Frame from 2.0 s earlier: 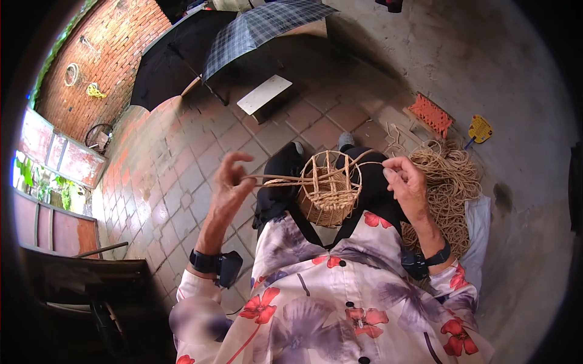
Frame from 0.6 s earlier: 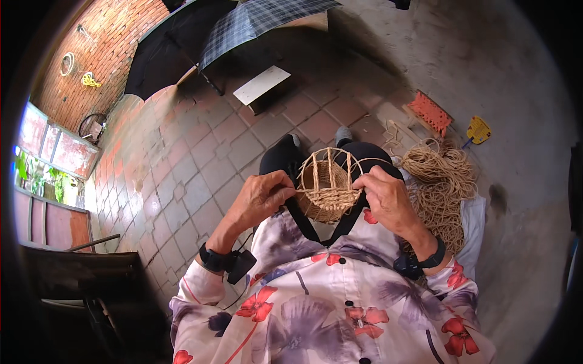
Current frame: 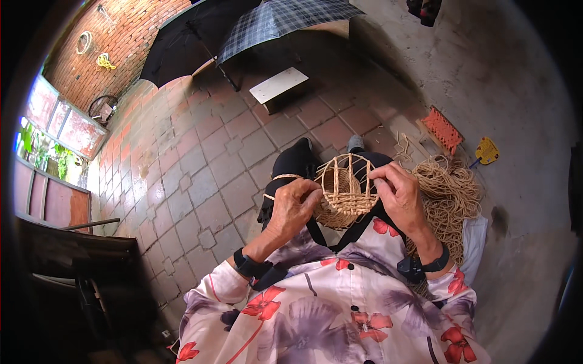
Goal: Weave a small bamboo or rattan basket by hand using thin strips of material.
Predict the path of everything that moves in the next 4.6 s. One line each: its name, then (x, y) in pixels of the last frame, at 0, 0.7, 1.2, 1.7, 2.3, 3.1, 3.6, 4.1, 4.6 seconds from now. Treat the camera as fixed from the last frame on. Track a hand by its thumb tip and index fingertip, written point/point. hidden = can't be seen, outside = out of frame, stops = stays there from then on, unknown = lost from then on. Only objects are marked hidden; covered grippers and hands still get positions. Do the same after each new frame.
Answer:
tan weaving strand: (282, 177) (287, 178) (290, 180) (352, 136) (348, 117) (413, 184) (355, 163) (349, 156) (389, 198)
left hand: (320, 194)/(316, 191) (319, 192)/(321, 196) (325, 196)/(324, 185) (350, 172)/(357, 166) (338, 188)/(336, 185) (368, 181)/(373, 161) (348, 168)/(346, 164) (360, 186)/(366, 182) (347, 165)/(352, 147)
right hand: (380, 182)/(374, 176) (321, 191)/(315, 180) (351, 176)/(347, 171) (360, 188)/(351, 187) (348, 150)/(344, 153) (410, 178)/(411, 176) (361, 181)/(364, 175) (370, 200)/(373, 196) (406, 194)/(410, 195)

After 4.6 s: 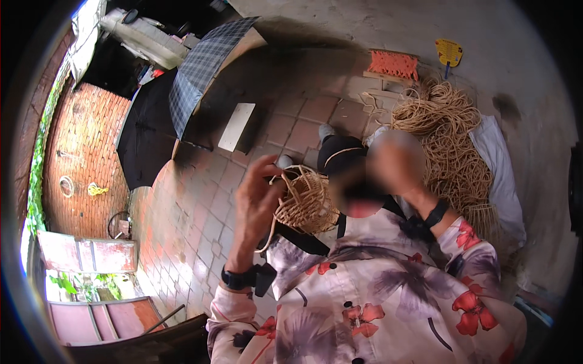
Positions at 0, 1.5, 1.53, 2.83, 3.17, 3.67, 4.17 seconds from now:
tan weaving strand: (341, 185) (365, 189) (363, 189) (352, 164) (327, 157) (327, 158) (321, 167)
left hand: (282, 184)/(280, 164) (263, 217)/(264, 212) (263, 217)/(265, 211) (301, 173)/(297, 168) (307, 163)/(300, 164) (309, 170)/(305, 153) (285, 188)/(288, 175)
right hand: (374, 160)/(379, 159) (423, 149)/(421, 148) (441, 138)/(439, 138) (325, 204)/(319, 181) (332, 203)/(324, 180) (324, 211)/(322, 185) (328, 152)/(324, 149)

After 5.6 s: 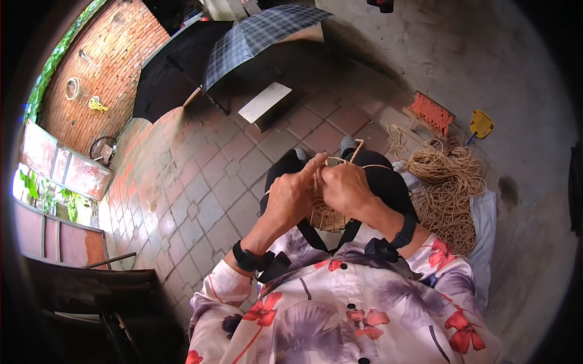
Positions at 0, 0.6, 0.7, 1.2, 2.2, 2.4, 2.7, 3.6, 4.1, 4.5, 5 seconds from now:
tan weaving strand: (355, 151) (267, 186) (251, 185) (285, 190) (266, 198) (262, 209) (263, 210) (304, 160) (306, 116) (303, 172) (306, 181)
left hand: (308, 190)/(321, 154) (236, 185)/(235, 176) (200, 191)/(203, 187) (283, 191)/(278, 184) (309, 193)/(305, 190) (310, 199)/(311, 198) (307, 203)/(311, 198) (313, 206)/(319, 199) (306, 202)/(304, 200) (308, 196)/(305, 193) (307, 192)/(313, 191)
right hand: (322, 184)/(325, 181) (383, 173)/(382, 167) (388, 172)/(387, 167) (349, 188)/(337, 178) (352, 182)/(344, 176) (343, 178)/(334, 172) (321, 193)/(307, 180) (314, 146)/(308, 140) (443, 41)/(432, 35) (357, 146)/(353, 145) (320, 188)/(311, 174)

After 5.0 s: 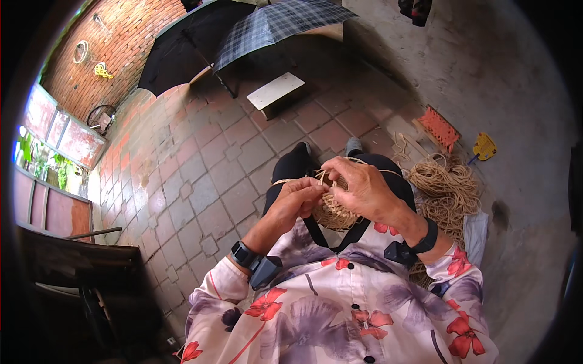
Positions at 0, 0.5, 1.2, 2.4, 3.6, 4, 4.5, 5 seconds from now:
small woven basket: (340, 196) (341, 196) (341, 195) (346, 194) (347, 193) (358, 198) (353, 198) (348, 198)
tan weaving strand: (321, 177) (321, 177) (315, 177) (388, 187) (344, 167) (386, 161) (324, 139) (347, 133)
left hand: (320, 188)/(325, 188) (320, 196)/(322, 189) (316, 194)/(321, 194) (333, 191)/(334, 183) (332, 181)/(334, 174) (370, 170)/(369, 168) (353, 181)/(356, 178) (360, 184)/(370, 173)
right hand: (336, 186)/(329, 171) (339, 182)/(333, 172) (326, 193)/(321, 184) (372, 206)/(355, 202) (371, 174)/(369, 165) (394, 162)/(396, 155) (371, 186)/(373, 180) (366, 197)/(369, 192)

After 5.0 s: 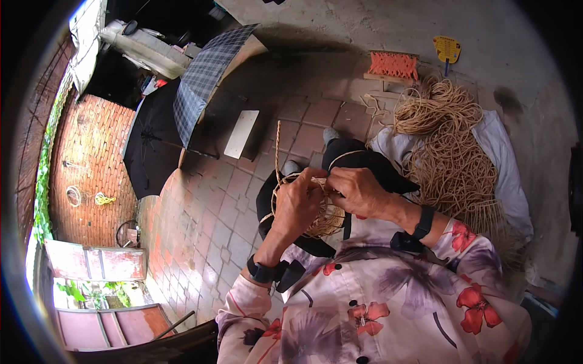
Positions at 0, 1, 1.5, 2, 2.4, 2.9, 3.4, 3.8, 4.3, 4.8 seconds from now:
tan weaving strand: (278, 155) (339, 186) (314, 176) (319, 156) (323, 151) (325, 152) (325, 153) (327, 154) (291, 161) (332, 160)
left hand: (317, 188)/(320, 173) (323, 205)/(315, 193) (327, 208)/(324, 190) (330, 207)/(325, 189) (323, 200)/(325, 185) (317, 193)/(317, 169) (320, 196)/(318, 188) (322, 192)/(321, 186) (326, 180)/(321, 178) (294, 195)/(290, 196)
right hand: (334, 194)/(334, 188) (346, 190)/(344, 182) (318, 175)/(323, 172) (340, 160)/(343, 157) (347, 185)/(347, 180) (336, 193)/(330, 184) (336, 187)/(334, 180) (332, 180)/(331, 176) (346, 195)/(330, 173) (366, 178)/(362, 164)

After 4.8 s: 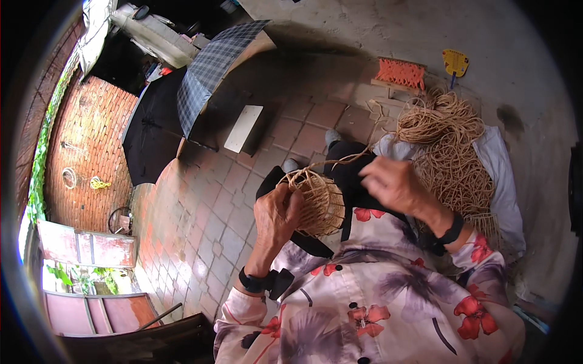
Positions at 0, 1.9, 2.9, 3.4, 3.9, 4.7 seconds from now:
small woven basket: (313, 202) (303, 210) (310, 203) (304, 209) (308, 205) (309, 204)
tan weaving strand: (337, 161) (301, 182) (255, 227) (277, 216) (250, 224) (257, 213)
left hand: (297, 192)/(292, 193) (284, 199)/(276, 179) (217, 238)/(216, 228) (273, 219)/(270, 211) (290, 209)/(290, 213) (285, 209)/(294, 211)
right hand: (370, 181)/(367, 168) (308, 188)/(311, 184) (339, 174)/(335, 170) (325, 196)/(309, 195) (325, 195)/(315, 193) (324, 177)/(319, 173)

